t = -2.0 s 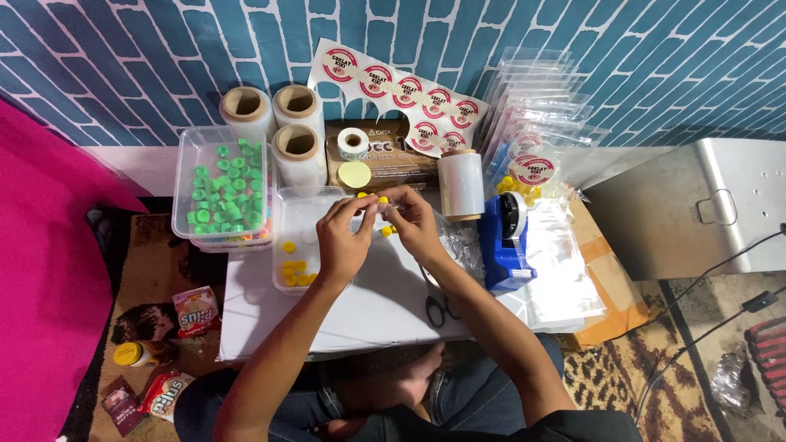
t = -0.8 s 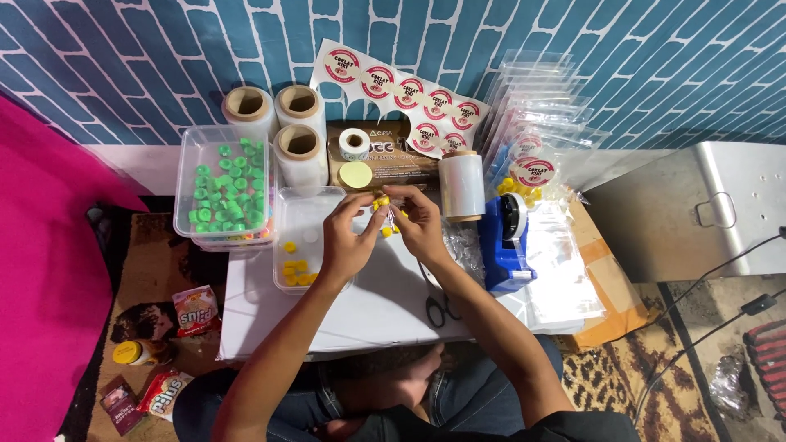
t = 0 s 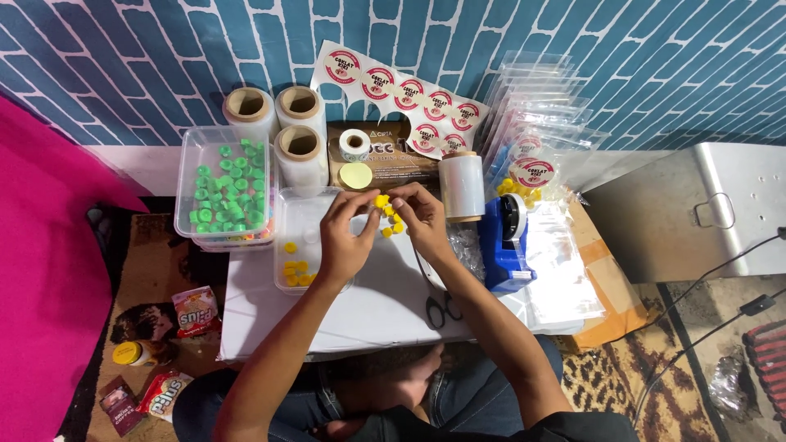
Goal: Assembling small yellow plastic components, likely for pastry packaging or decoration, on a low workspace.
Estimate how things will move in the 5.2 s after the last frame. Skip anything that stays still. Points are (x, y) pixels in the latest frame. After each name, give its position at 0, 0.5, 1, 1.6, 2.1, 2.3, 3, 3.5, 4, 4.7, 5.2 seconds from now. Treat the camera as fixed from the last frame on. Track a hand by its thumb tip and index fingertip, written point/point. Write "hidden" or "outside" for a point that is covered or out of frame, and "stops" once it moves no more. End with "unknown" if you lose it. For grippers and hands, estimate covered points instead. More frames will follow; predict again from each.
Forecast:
small yellow plastic cap: (382, 200) (382, 202) (380, 205) (379, 208) (374, 211) stops
left hand: (378, 211)/(379, 192) (382, 214)/(385, 195) (380, 213)/(380, 209) (375, 211)/(377, 225) (370, 211)/(374, 228) (372, 212)/(374, 232) (373, 212)/(373, 231) (368, 216)/(362, 230) (367, 211)/(359, 229) (373, 217)/(370, 239) (374, 218)/(369, 241)
right hand: (394, 202)/(389, 196) (387, 207)/(385, 198) (386, 212)/(382, 201) (383, 215)/(374, 205) (379, 224)/(372, 217) stops

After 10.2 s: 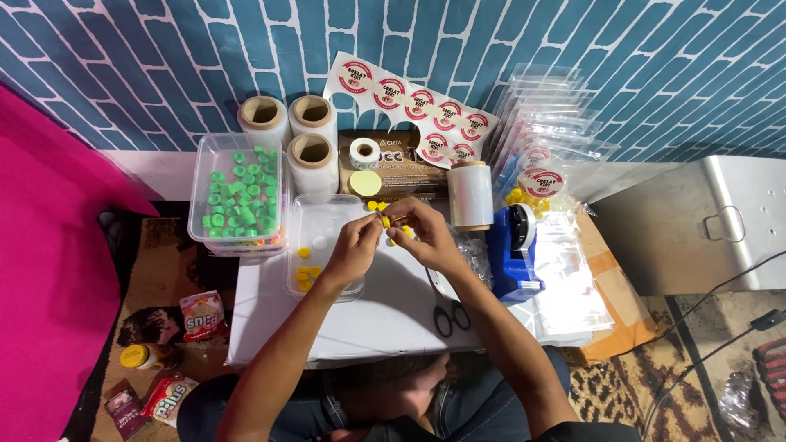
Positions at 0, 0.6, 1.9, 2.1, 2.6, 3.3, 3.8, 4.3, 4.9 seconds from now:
right hand: (385, 231)/(383, 215) (388, 227)/(385, 220) (392, 227)/(389, 214) (388, 233)/(387, 225) (390, 230)/(388, 221) (393, 228)/(395, 204) (392, 228)/(399, 191) (391, 229)/(397, 187) (393, 226)/(392, 190)

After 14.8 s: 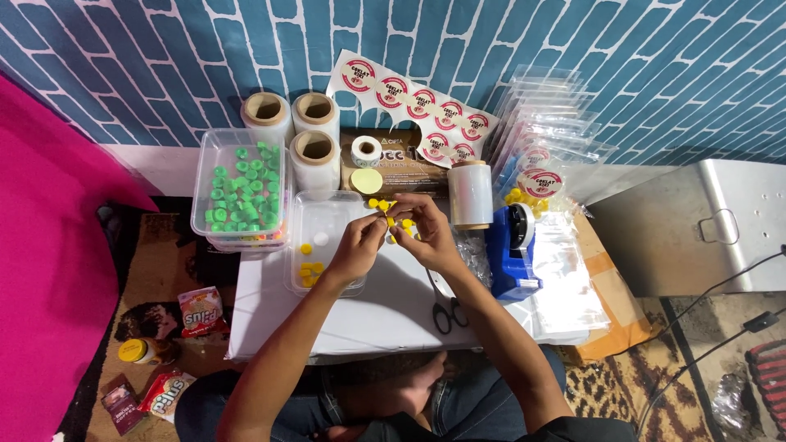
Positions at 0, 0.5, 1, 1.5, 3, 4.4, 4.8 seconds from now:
small yellow plastic cap: (391, 222) (403, 222) (411, 221) (407, 220) (422, 238) (427, 268) (427, 268)
black-handled scissors: (442, 298) (442, 298) (440, 294) (452, 288) (433, 288) (419, 295) (424, 296)
left hand: (385, 219)/(379, 243) (396, 223)/(396, 241) (405, 232)/(407, 231) (394, 228)/(401, 240) (411, 242)/(412, 254) (408, 233)/(407, 227) (419, 254)/(421, 249)
right hand: (390, 230)/(395, 197) (444, 301)/(455, 288) (447, 313)/(462, 302) (459, 308)/(453, 310) (433, 308)/(437, 312) (435, 311)/(439, 303) (429, 256)/(428, 250)

